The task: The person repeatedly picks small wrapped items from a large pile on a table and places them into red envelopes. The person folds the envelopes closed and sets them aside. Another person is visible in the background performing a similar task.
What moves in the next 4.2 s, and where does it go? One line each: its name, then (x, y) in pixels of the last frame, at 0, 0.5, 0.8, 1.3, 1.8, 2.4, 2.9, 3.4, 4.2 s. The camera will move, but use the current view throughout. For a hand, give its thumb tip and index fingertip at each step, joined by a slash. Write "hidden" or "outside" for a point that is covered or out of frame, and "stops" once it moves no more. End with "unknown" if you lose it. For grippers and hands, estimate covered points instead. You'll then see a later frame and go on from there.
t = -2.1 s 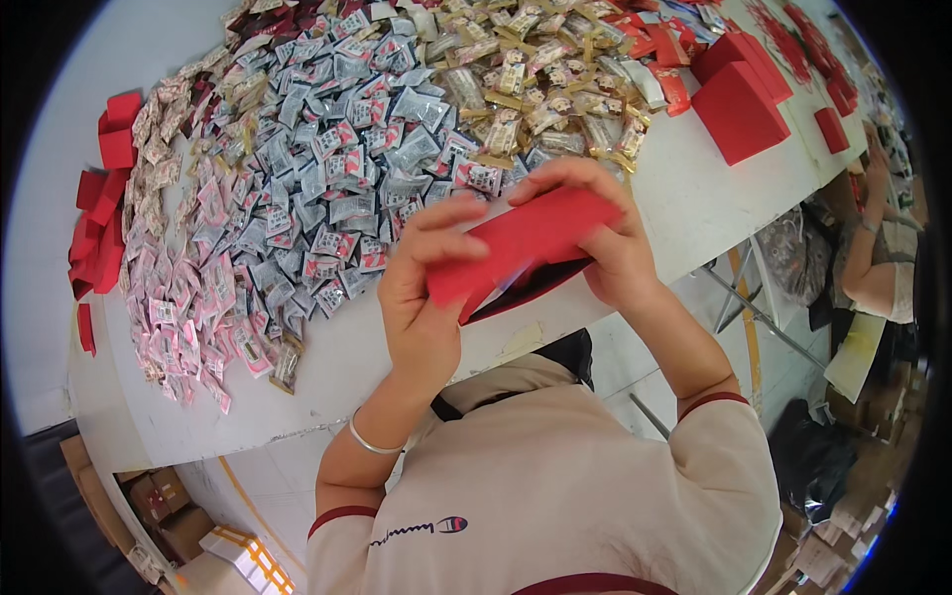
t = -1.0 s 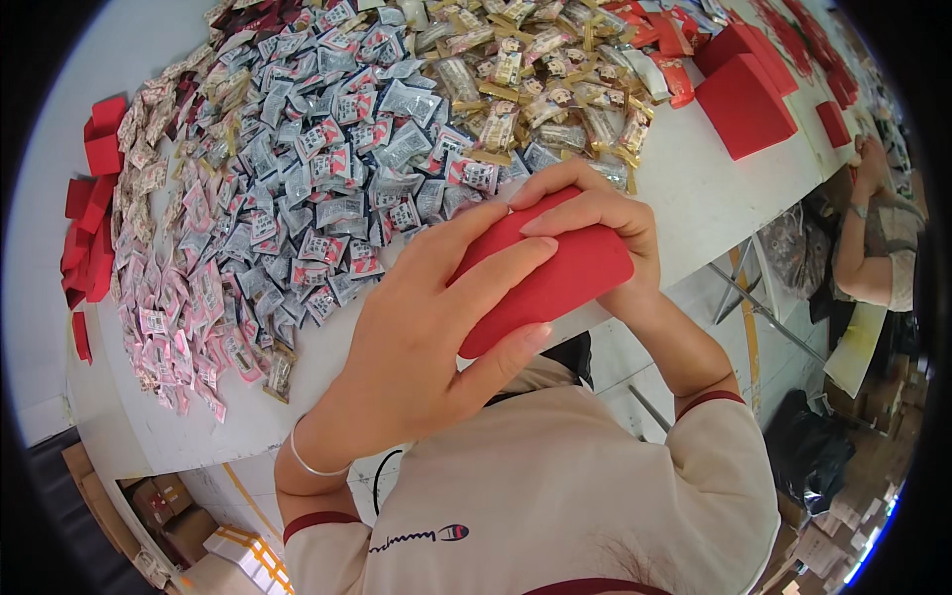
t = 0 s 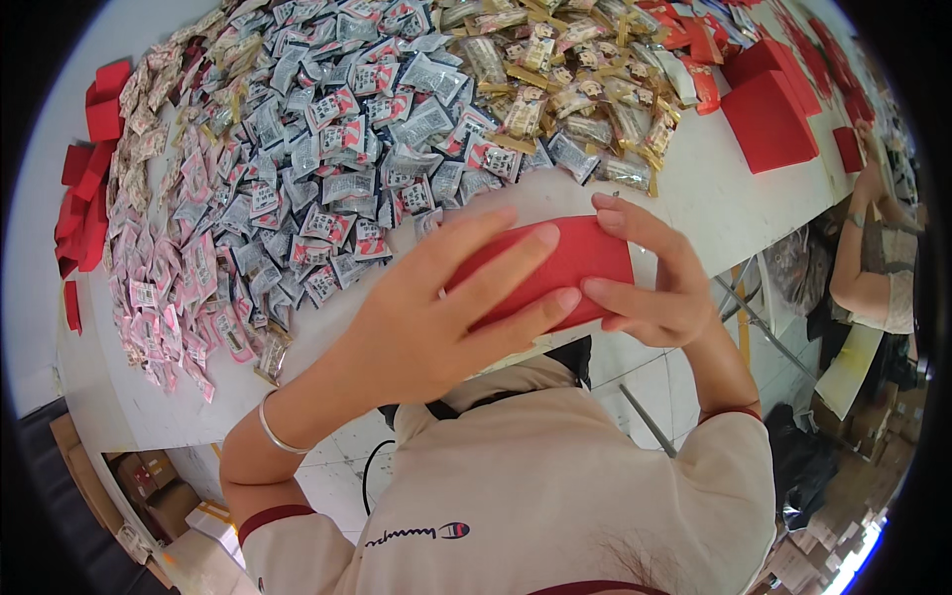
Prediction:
red paper box: (538, 275) (735, 169) (771, 139) (765, 111) stops
red paper box: (107, 101) (107, 101) (107, 101) (107, 101) (107, 92) (92, 232) (281, 343) (355, 339) (197, 360)
handful of assorted wrapped candies: hidden hidden hidden hidden hidden hidden hidden outside (225, 15)
left hand: (503, 327)/(558, 286) (350, 525)/(362, 347) unknown
right hand: (599, 311)/(584, 275) (792, 228)/(805, 195) (784, 163)/(809, 152) (571, 136)/(558, 94) (459, 226)/(436, 184) (289, 353)/(219, 226) (420, 406)/(311, 213) (479, 16)/(473, 4) (222, 21)/(219, 0)

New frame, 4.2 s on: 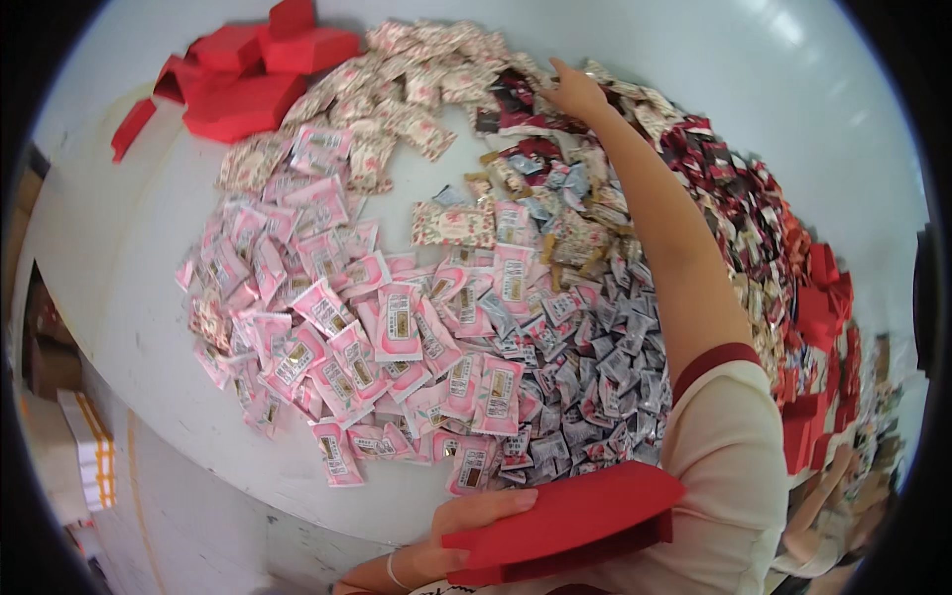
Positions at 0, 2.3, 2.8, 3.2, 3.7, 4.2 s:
red paper box: (565, 525) (589, 535) (678, 528) (721, 509) (726, 503) (723, 517)
handful of assorted wrapped candies: (547, 86) (644, 251) (749, 248) (701, 510) (730, 500) (686, 515)
left hand: (486, 548)/(525, 499) (484, 555)/(529, 502) (620, 551)/(613, 525) (677, 527)/(692, 486) (677, 525)/(694, 487) (655, 534)/(672, 498)
right hand: (544, 91)/(554, 65) (637, 264)/(633, 243) (731, 266)/(715, 253) (694, 520)/(714, 495) (684, 537)/(728, 497) (702, 554)/(723, 524)

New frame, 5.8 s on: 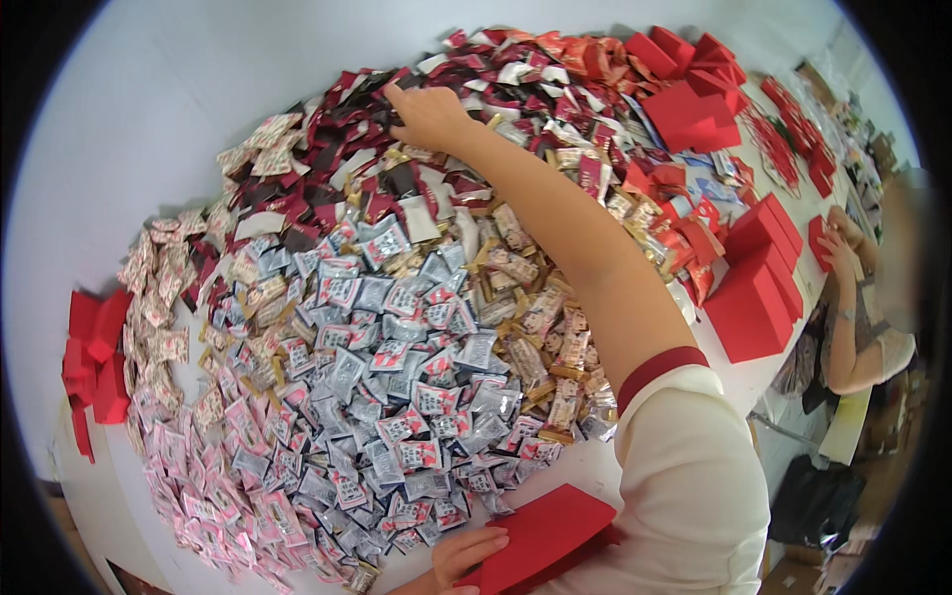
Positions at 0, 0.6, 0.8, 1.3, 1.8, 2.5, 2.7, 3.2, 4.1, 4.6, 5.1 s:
red paper box: (543, 541) (549, 531) (553, 518) (555, 511) (549, 531) (545, 539) (543, 538) (561, 544) (567, 530) (573, 509) outside
blue cartoon snack pouch: hidden hidden hidden hidden hidden hidden hidden (744, 142) (473, 590) outside (600, 586)
handful of red and dark snack packets: (399, 89) (617, 63) (593, 58) (573, 64) (651, 50) (688, 171) (693, 177) (821, 194) (557, 557) (551, 529) outside
left hand: outside/(496, 550) (477, 587)/(491, 528) (483, 585)/(493, 524) (488, 584)/(489, 522) (491, 587)/(490, 526) (453, 576)/(479, 514) (447, 564)/(488, 514) outside outside/(482, 562) outside outside
right hand: (397, 128)/(397, 101) (607, 62)/(614, 53) (571, 59)/(596, 46) (565, 70)/(570, 54) (650, 24)/(649, 22) (684, 194)/(686, 183) (689, 183)/(689, 178) (793, 120)/(786, 122) (527, 589)/(563, 524) (544, 567)/(570, 511) (660, 574)/(661, 570)

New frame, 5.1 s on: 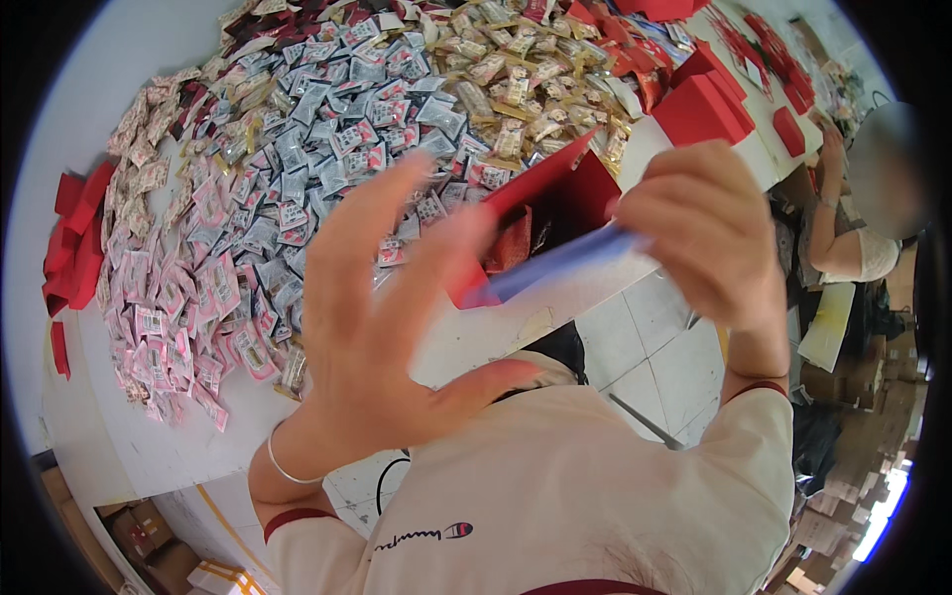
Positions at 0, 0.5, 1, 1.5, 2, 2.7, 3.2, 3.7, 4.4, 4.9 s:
red paper box: (535, 223) (506, 246) (492, 250) (518, 224) (532, 221) (549, 239) (538, 221) (539, 249) (534, 252) (525, 235)
blue cartoon snack pouch: (558, 265) (520, 247) (516, 274) (522, 247) (489, 253) hidden hidden hidden hidden hidden
handful of red and dark snack packets: (510, 242) (498, 254) (491, 261) hidden hidden hidden hidden hidden hidden hidden
left hand: (525, 348)/(470, 207) (500, 307)/(436, 215) (502, 310)/(437, 201) (515, 298)/(462, 193) (513, 305)/(451, 203) (503, 274)/(512, 246) (515, 258)/(525, 203) (527, 297)/(548, 254) (518, 296)/(539, 269) (514, 280)/(549, 253)
right hand: (638, 257)/(629, 207) (615, 227)/(613, 219) (600, 239)/(594, 226) (590, 237)/(568, 218) (530, 332)/(513, 257) (575, 209)/(561, 204) (617, 202)/(565, 169) (593, 267)/(570, 242) (599, 277)/(576, 255) (594, 254)/(571, 243)

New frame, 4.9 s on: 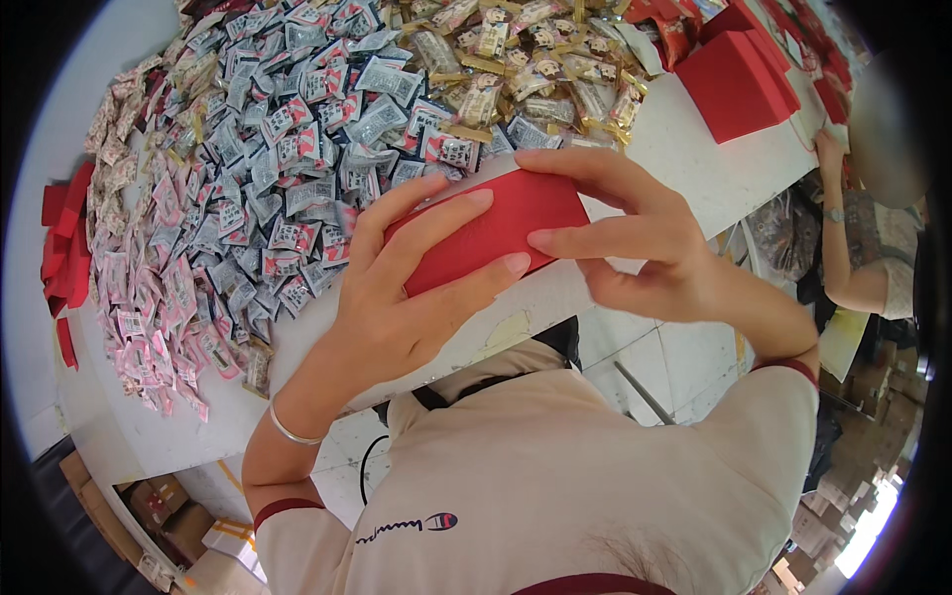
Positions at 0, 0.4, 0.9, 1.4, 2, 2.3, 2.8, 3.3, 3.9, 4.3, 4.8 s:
red paper box: (488, 235) (504, 216) (510, 223) (601, 197) (721, 91) (727, 81) stops
red paper box: hidden hidden hidden hidden (71, 280) (71, 280) (71, 280) (88, 269) (74, 240) (82, 239) (35, 292)
left hand: (475, 289)/(516, 264) (507, 283)/(553, 251) (496, 269)/(548, 233) (498, 375)/(484, 280) unknown
right hand: (579, 263)/(542, 257) (567, 257)/(545, 155) (565, 263)/(539, 160) (621, 258)/(688, 156) (742, 124)/(795, 133) (589, 170)/(640, 113) (442, 324)/(413, 296) (430, 319)/(414, 292) (425, 335)/(405, 311) (407, 334)/(385, 310) (359, 354)/(331, 298)

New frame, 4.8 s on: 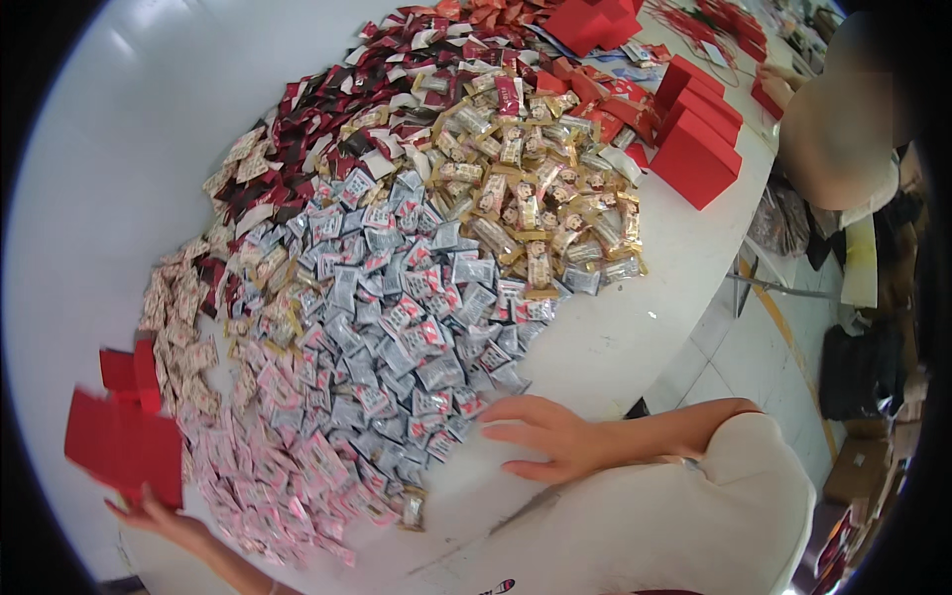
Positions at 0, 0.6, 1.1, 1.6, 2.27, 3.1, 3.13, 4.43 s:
red paper box: (126, 446) (574, 364) (528, 414) (528, 414) (486, 448) (372, 496) (374, 499) (513, 491)
handful of assorted wrapped candies: hidden hidden hidden (446, 159) (345, 148) (191, 255) (188, 249) (315, 344)
left hand: (138, 482)/(111, 495) (614, 557)/(611, 552) outside outside (511, 511)/(458, 475) (407, 550)/(354, 505) (409, 551)/(355, 516) (537, 528)/(494, 528)
right hand: (507, 467)/(485, 433) (626, 401)/(598, 312) (586, 269)/(552, 221) (462, 170)/(437, 148) (335, 148)/(335, 146) (186, 265)/(181, 252) (182, 264)/(178, 254) (323, 325)/(309, 340)

